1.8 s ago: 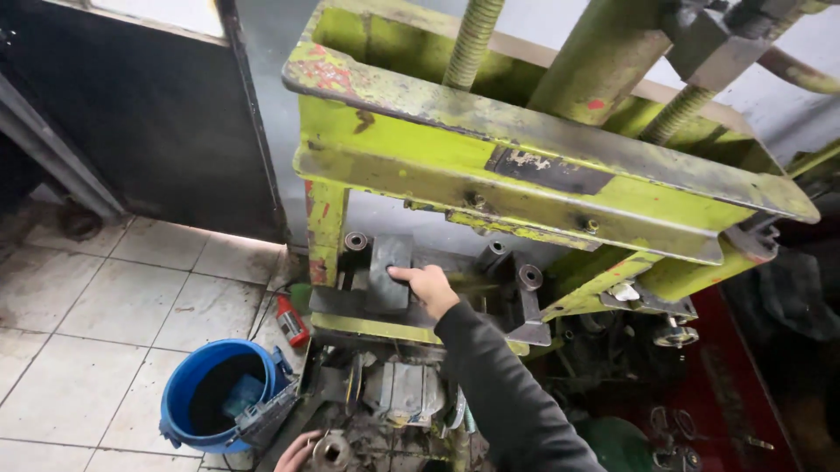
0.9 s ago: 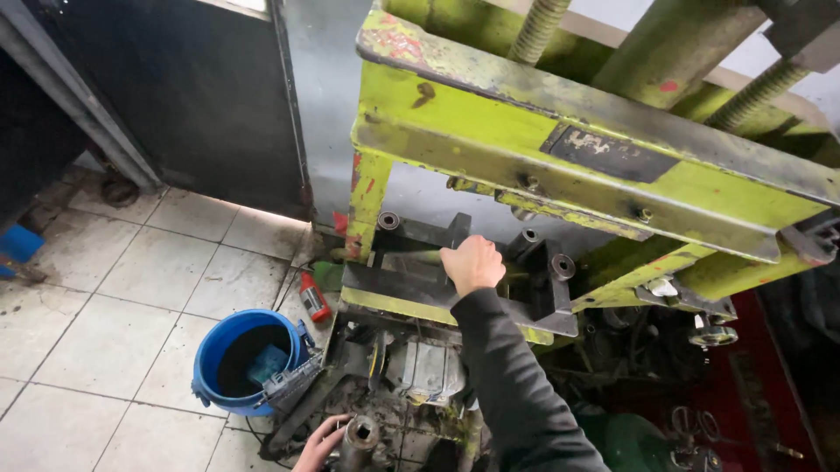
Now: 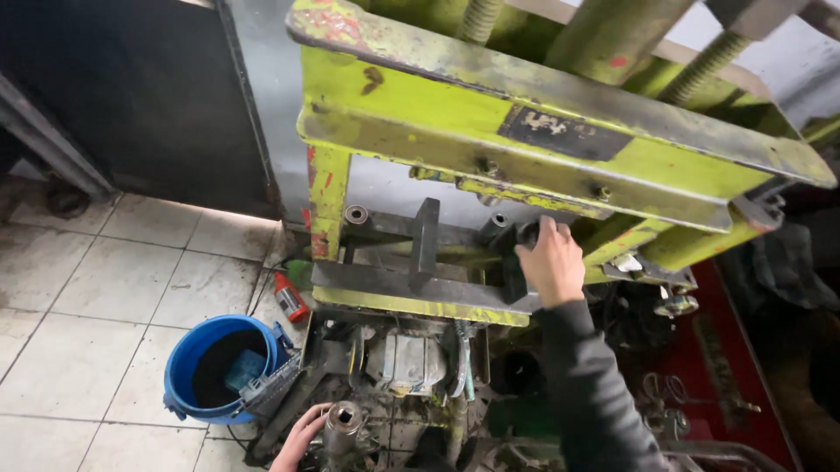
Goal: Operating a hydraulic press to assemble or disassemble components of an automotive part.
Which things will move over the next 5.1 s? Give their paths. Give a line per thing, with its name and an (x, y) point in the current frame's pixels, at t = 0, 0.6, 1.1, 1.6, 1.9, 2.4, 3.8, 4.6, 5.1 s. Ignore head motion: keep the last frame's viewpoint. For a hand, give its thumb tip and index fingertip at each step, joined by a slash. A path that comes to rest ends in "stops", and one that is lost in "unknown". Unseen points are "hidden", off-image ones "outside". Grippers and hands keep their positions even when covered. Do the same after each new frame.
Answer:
flat steel support plate: (513, 273) (513, 273) (513, 273) (513, 273) (513, 273) (522, 257) (511, 239) (512, 235) (501, 248)
rusty thick metal bushing: (538, 236) (369, 271) stops
tall dark metal sleeve: (495, 227) (495, 227) (494, 202) (384, 205) (384, 201) (392, 207) stops
alternator rotor with fan: (344, 454) (332, 462) (338, 461) (338, 464) (336, 470) (331, 464) (462, 261) (462, 235) (462, 238)
shiny steel socket: (344, 420) (325, 440) (334, 438) (333, 435) (331, 444) (330, 438) (470, 238) (473, 225) (471, 228)
left hand: (327, 415)/(337, 407) (311, 451)/(319, 432) (317, 447)/(325, 429) (311, 447)/(321, 432) (310, 460)/(318, 439) (314, 456)/(324, 433) (477, 282)/(458, 233) (479, 257)/(464, 228) (481, 255)/(463, 225)
right hand: (509, 253)/(534, 232) (394, 271)/(397, 237) (480, 206)/(504, 203) (386, 213)/(397, 195) (385, 212)/(397, 185) (518, 255)/(537, 250) (473, 291)/(484, 253) (476, 277)/(488, 230) (459, 285)/(483, 236)

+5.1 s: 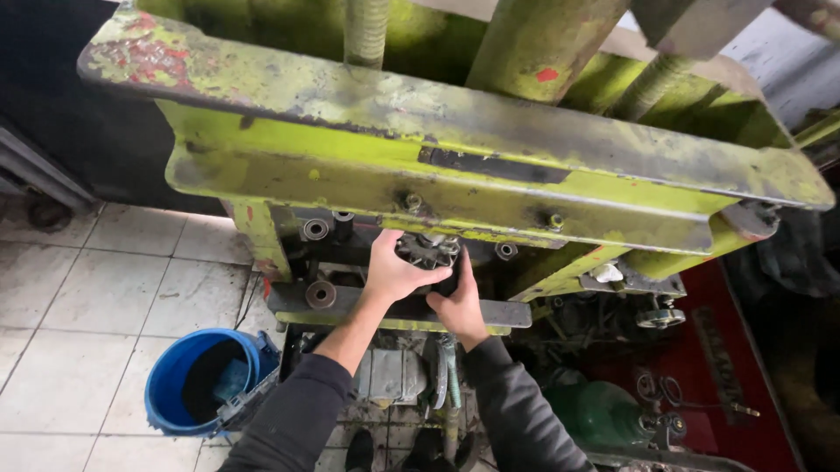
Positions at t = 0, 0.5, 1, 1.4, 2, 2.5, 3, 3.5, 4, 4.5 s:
left hand: (447, 269)/(428, 236) (457, 272)/(435, 227) (447, 273)/(424, 220) (448, 279)/(430, 218) (439, 256)/(431, 235) (436, 259)/(426, 228) (407, 300)/(378, 255) (407, 302)/(382, 265) (445, 254)/(429, 223) (448, 256)/(432, 236)
right hand: (431, 297)/(457, 240) (427, 297)/(441, 249) (417, 298)/(460, 224) (412, 284)/(447, 227) (407, 284)/(442, 231) (406, 284)/(439, 229) (406, 282)/(437, 226) (405, 280)/(428, 239) (406, 289)/(444, 223) (532, 303)/(564, 277)

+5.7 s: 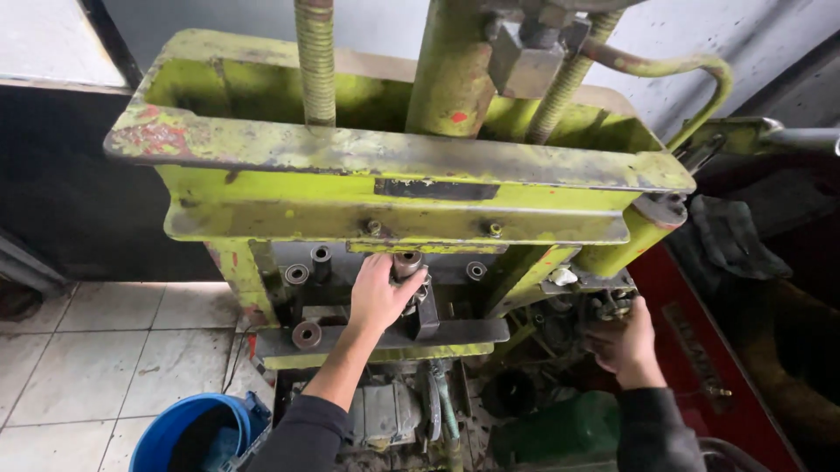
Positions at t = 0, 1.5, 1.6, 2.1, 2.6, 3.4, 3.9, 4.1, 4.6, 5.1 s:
press pump lever handle: (801, 138) (801, 138) (801, 138) (801, 138) (801, 138) (801, 138) (732, 220) (798, 143) (711, 232) (711, 232)
right hand: (629, 299)/(606, 323) (405, 334)/(421, 283) (407, 335)/(422, 282) (404, 337)/(420, 286) (378, 316)/(415, 258) (704, 193)/(735, 182) (747, 211)/(748, 217) (794, 151)/(794, 155) (624, 296)/(664, 303) (468, 342)/(505, 314)

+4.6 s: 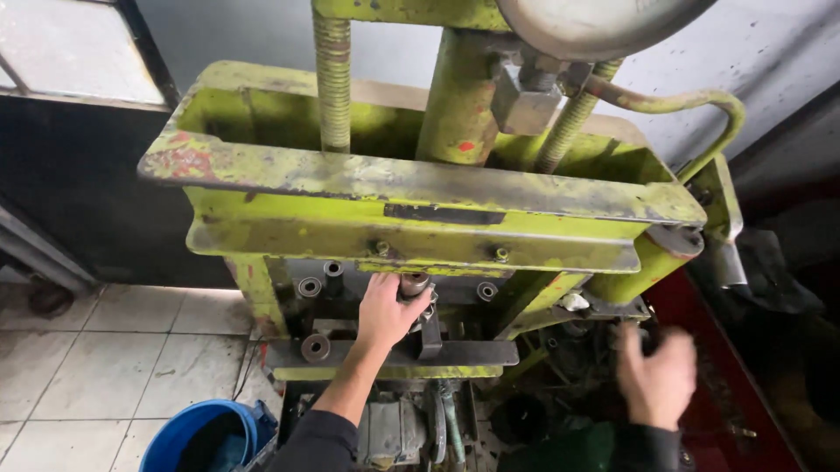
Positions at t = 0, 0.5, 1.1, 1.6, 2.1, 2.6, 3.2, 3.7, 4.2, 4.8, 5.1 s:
press pump lever handle: (728, 262) (728, 262) (728, 262) (728, 262) (771, 211) (804, 171) hidden hidden hidden (741, 250) (786, 206)
right hand: (635, 322)/(677, 331) (473, 361)/(512, 334) (390, 330)/(429, 287) (650, 305)/(668, 294) unknown

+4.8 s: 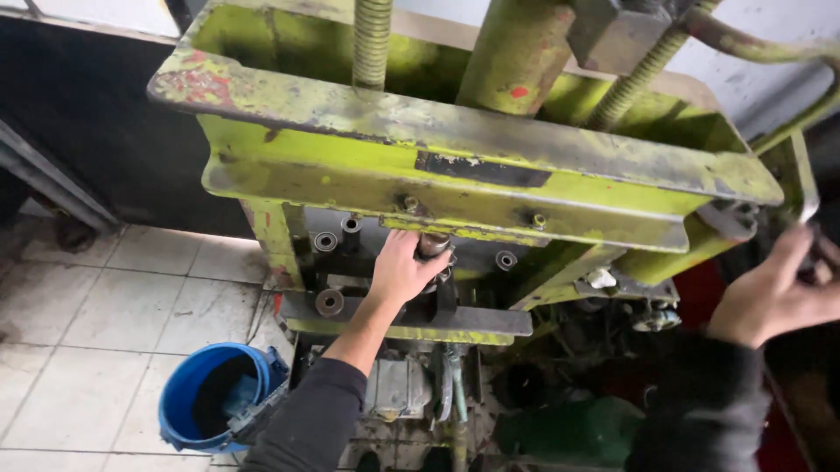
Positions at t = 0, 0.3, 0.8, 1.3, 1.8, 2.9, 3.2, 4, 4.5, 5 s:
press pump lever handle: (806, 236) outside outside hidden hidden outside (834, 235) outside outside outside
right hand: (803, 238)/(809, 233) outside outside outside/(839, 239) outside outside (832, 246)/(825, 246) outside outside (694, 287)/(703, 299)

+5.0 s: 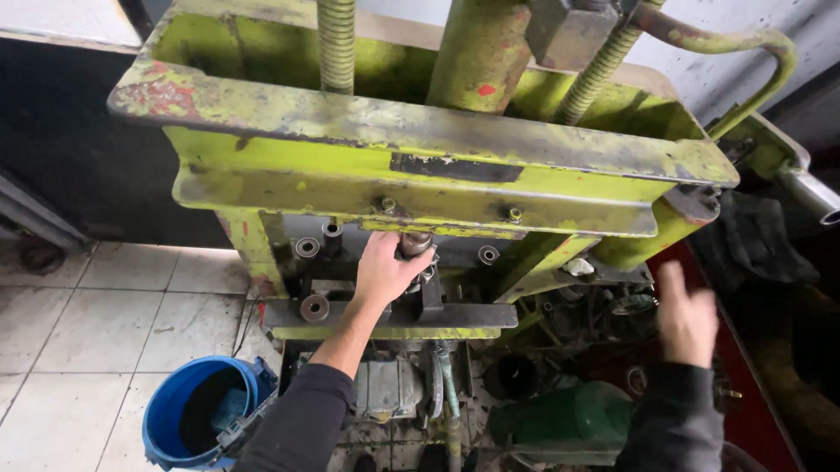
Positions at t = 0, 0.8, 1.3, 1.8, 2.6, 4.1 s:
alternator rotor with fan: (420, 267) (417, 269) (416, 266) (411, 266) (418, 290) (429, 424)
shiny steel socket: (415, 244) (413, 242) (412, 241) (407, 240) (345, 255) (284, 311)
left hand: (431, 253)/(415, 236) (431, 253)/(413, 241) (429, 251)/(409, 238) (423, 250)/(405, 229) (378, 263)/(371, 248) (436, 385)/(437, 371)
right hand: (670, 273)/(680, 285) (599, 296)/(649, 284) (515, 307)/(543, 282) (388, 289)/(415, 232) (400, 326)/(429, 263) (440, 456)/(431, 378)

